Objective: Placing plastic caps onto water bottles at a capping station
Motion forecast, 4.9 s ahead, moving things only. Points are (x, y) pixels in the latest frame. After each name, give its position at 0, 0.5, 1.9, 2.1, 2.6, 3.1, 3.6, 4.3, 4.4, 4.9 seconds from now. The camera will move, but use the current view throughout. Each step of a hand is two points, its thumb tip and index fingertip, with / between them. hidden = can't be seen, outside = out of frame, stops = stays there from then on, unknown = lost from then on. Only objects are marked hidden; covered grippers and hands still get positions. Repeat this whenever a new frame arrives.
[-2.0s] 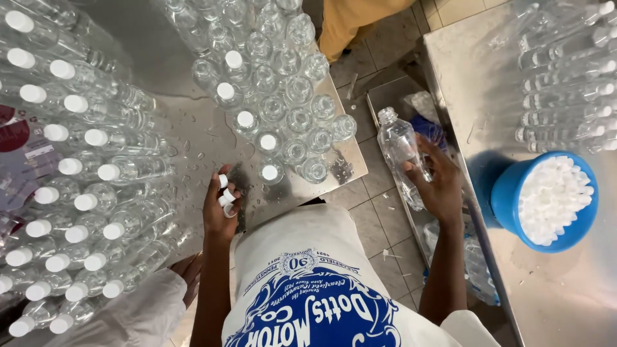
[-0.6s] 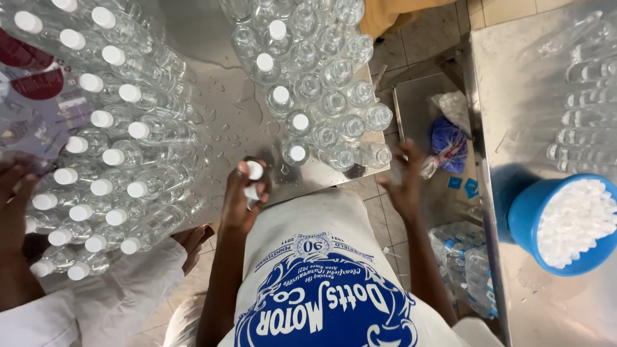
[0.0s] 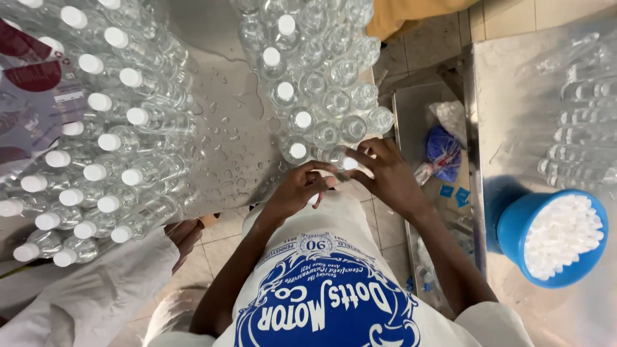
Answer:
handful of white bottle caps: (313, 188) (292, 192) (274, 184) (273, 184) (266, 173) (264, 160) (303, 166) (269, 180) (270, 179) (275, 169)
white bottle cap: hidden hidden hidden (343, 134) (327, 130) stops
white bottle cap: hidden hidden hidden hidden hidden hidden (309, 163) (342, 96) stops
left hand: (331, 181)/(334, 172) (301, 175)/(310, 174) (270, 155)/(291, 157) (269, 164)/(289, 152) (265, 160)/(278, 150) (270, 157)/(273, 149) (301, 159)/(317, 159) (261, 171)/(259, 149) (265, 180)/(258, 150) (272, 167)/(262, 148)
right hand: (348, 172)/(345, 150) (345, 159)/(340, 151) (346, 161)/(342, 144) (340, 147)/(337, 129) (325, 136)/(325, 127) (326, 136)/(323, 124) (309, 182)/(305, 153) (339, 105)/(339, 87) (337, 104)/(334, 88) (333, 100)/(332, 94)

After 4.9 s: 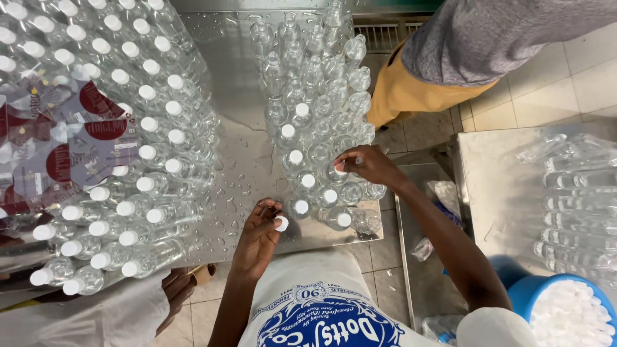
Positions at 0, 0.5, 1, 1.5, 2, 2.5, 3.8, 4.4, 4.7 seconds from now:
handful of white bottle caps: (281, 224) (297, 220) hidden hidden hidden hidden hidden hidden hidden
clear water bottle with white cap: (301, 208) (301, 208) (301, 208) (299, 209) (275, 205) (243, 216) (239, 227) (243, 266) (261, 262)
left hand: (278, 222)/(272, 204) (299, 219)/(285, 203) (301, 218)/(289, 199) (315, 222)/(290, 194) (296, 214)/(274, 200) (260, 214)/(247, 206) (267, 240)/(253, 208) (259, 285)/(267, 235) (272, 283)/(271, 234)
right hand: (336, 170)/(336, 166) (316, 228)/(312, 202) (326, 163)/(321, 150) (322, 156)/(319, 147) (323, 152)/(320, 135) (345, 172)/(342, 155) (263, 209)/(244, 201) (272, 249)/(274, 222) (297, 224)/(307, 232)

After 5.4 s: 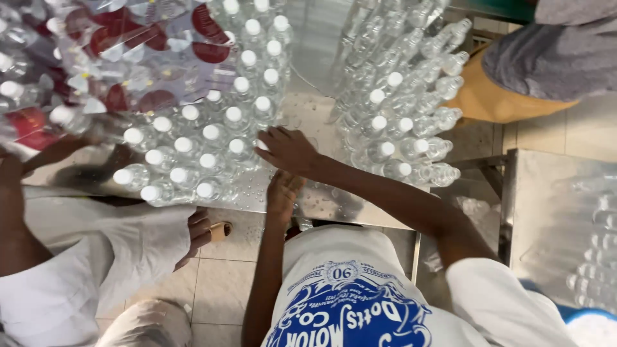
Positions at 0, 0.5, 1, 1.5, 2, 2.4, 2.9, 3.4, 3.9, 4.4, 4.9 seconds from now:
clear water bottle with white cap: (268, 154) (260, 141) stops
clear water bottle with white cap: (361, 108) (359, 124) (318, 152) (303, 165) (314, 183) (324, 178) (321, 186) (328, 198) (310, 218) (325, 208) (271, 197)
left hand: (284, 167)/(277, 165) (294, 166)/(288, 154) (327, 173)/(301, 144) (315, 180)/(300, 163) (323, 205)/(315, 180) (324, 202)/(313, 175) (322, 215)/(316, 180) (327, 223)/(314, 188) (304, 245)/(311, 220) (311, 218)/(311, 195) (285, 199)/(260, 186)
right hand: (256, 150)/(266, 138) (360, 111)/(373, 95) (326, 133)/(328, 120) (323, 134)/(311, 126) (331, 159)/(331, 150) (343, 158)/(345, 152) (346, 174)/(338, 149) (359, 183)/(368, 176) (338, 218)/(328, 186) (350, 187)/(361, 197) (268, 198)/(269, 182)

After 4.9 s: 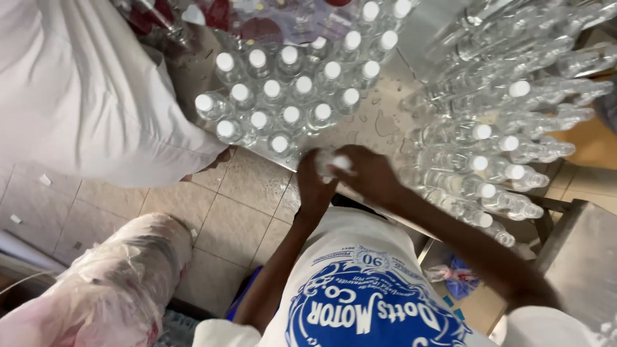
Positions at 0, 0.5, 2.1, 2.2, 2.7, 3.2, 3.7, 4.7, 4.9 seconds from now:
clear water bottle with white cap: (329, 166) (388, 149) hidden hidden hidden hidden hidden hidden hidden
cluster of uncapped clear bottles: (511, 77) (511, 77) (480, 87) (484, 87) (485, 91) (478, 96) (500, 89) (473, 113) (456, 121)
left hand: (337, 170)/(318, 150) (330, 169)/(333, 162) outside outside outside/(531, 14) outside/(503, 18) (477, 7)/(489, 26) (405, 37)/(411, 46) (377, 55)/(388, 56)
right hand: (333, 167)/(337, 151) (404, 153)/(405, 137) (565, 16)/(528, 57) (572, 15)/(529, 45) (560, 9)/(527, 56) outside/(503, 11) (525, 33)/(494, 35) (575, 52)/(535, 47) (612, 131)/(587, 124)

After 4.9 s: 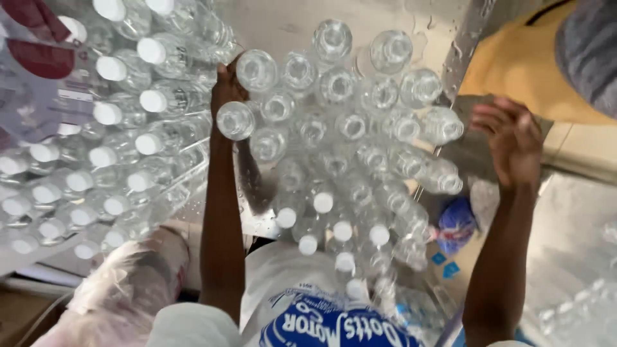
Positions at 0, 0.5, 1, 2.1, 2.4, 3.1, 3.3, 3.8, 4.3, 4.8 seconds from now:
cluster of uncapped clear bottles: (337, 120) (352, 118) stops
clear water bottle with white cap: (287, 204) (287, 204) (248, 222) (197, 258) (183, 293) (249, 251) (234, 244) (169, 210) (165, 205) (165, 205)
clear water bottle with white cap: (308, 231) (308, 231) (308, 231) (308, 231) (308, 231) (308, 231) (308, 231) (308, 231) (296, 222) (233, 269)
left hand: (214, 61)/(242, 48) (222, 84)/(252, 70) (269, 235)/(234, 187) (225, 265)/(218, 217) (209, 296)/(219, 255) (238, 278)/(246, 233) (241, 238)/(233, 211) (220, 197)/(221, 188) (254, 216)/(250, 186) (250, 272)/(248, 234)
right hand: (527, 111)/(503, 97) (363, 270)/(358, 255) (250, 211)/(267, 204) (212, 240)/(243, 235) (206, 289)/(217, 256) (302, 213)/(314, 227) (261, 218)/(272, 219) (185, 222)/(182, 197) (304, 227)/(314, 218) (231, 311)/(229, 290)

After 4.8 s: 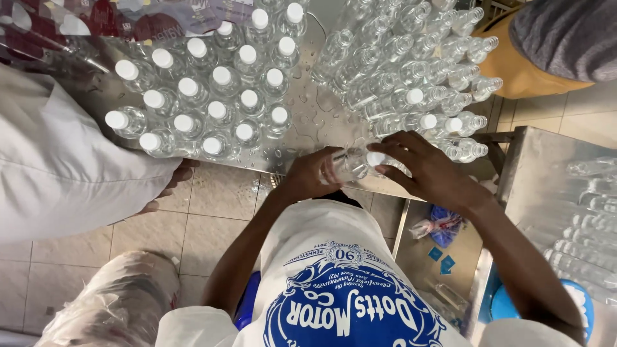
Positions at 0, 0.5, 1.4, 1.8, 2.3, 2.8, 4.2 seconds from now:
clear water bottle with white cap: (347, 166) (331, 171) (315, 199) (313, 181) (297, 148) (298, 94) (298, 94)
clear water bottle with white cap: (393, 104) (393, 104) (393, 104) (393, 104) (393, 104) (374, 103) (355, 158)
left hand: (344, 189)/(344, 151) (334, 198)/(331, 155) (309, 219)/(325, 201) (302, 176)/(317, 163) (312, 160)/(285, 142) (309, 128)/(304, 110) (350, 191)/(362, 152)
right hand: (377, 167)/(372, 152) (372, 164)/(368, 141) (364, 181)/(364, 183) (347, 164)/(360, 184) (299, 138)/(304, 124) (365, 103)/(375, 83) (416, 161)/(410, 132)

